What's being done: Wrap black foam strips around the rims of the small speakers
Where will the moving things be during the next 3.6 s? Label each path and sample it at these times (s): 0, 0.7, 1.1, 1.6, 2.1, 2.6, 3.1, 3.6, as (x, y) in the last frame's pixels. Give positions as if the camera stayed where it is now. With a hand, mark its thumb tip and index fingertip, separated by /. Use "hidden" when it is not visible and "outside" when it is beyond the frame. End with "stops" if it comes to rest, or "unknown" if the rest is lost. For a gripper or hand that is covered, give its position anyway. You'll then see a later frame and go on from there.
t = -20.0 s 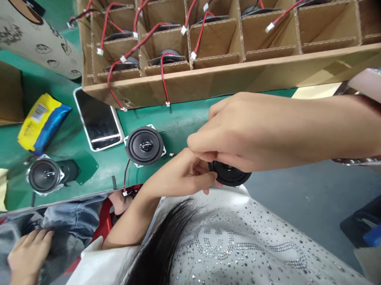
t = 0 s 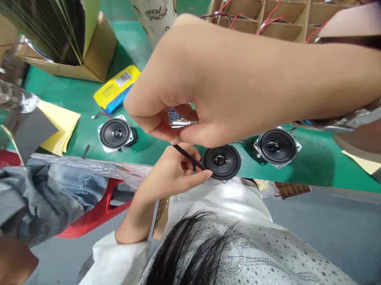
small black speaker: (221, 162) (222, 163) (224, 163) (225, 163) (231, 170) (234, 173) (234, 170) (233, 169)
black foam strip: (189, 157) (194, 157) (198, 159) (202, 154) (209, 166) (212, 168) (214, 163) (215, 161)
left hand: (213, 172)/(205, 161) (212, 173)/(217, 180) (214, 172)/(209, 148) (216, 165)/(209, 150) (218, 177)/(208, 168) (214, 172)/(207, 170) (219, 178)/(209, 167) (218, 175)/(216, 171)
right hand: (193, 129)/(183, 130) (198, 128)/(187, 134) (198, 133)/(192, 142) (213, 131)/(209, 141) (216, 147)/(213, 152) (219, 155)/(223, 157) (220, 150)/(219, 154) (224, 147)/(226, 151)

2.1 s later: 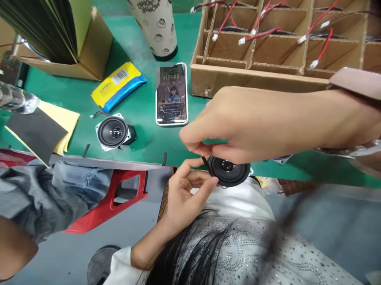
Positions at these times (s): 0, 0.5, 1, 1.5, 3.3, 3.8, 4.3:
small black speaker: (229, 168) (231, 170) (231, 168) (230, 168) (230, 164) (221, 141) (223, 127)
black foam strip: (207, 164) (210, 165) (211, 160) (212, 158) hidden hidden hidden
left hand: (216, 175)/(206, 165) (213, 169)/(205, 168) (217, 176)/(206, 165) (216, 172)/(214, 168) (228, 155)/(235, 147) (232, 128)/(228, 110) outside
right hand: (213, 144)/(209, 149) (216, 152)/(220, 154) (217, 147)/(216, 151) (222, 144)/(224, 148) unknown

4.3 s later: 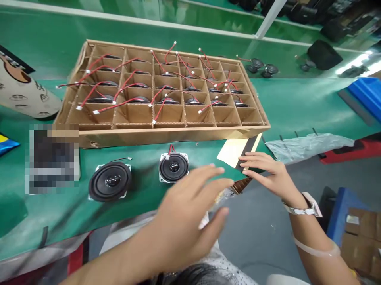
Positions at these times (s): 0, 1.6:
small black speaker: (174, 167) (183, 173)
black foam strip: (246, 152) (221, 209)
left hand: (219, 206)/(230, 184) (180, 192)/(183, 166)
right hand: (245, 171)/(241, 166) (237, 207)/(190, 186)

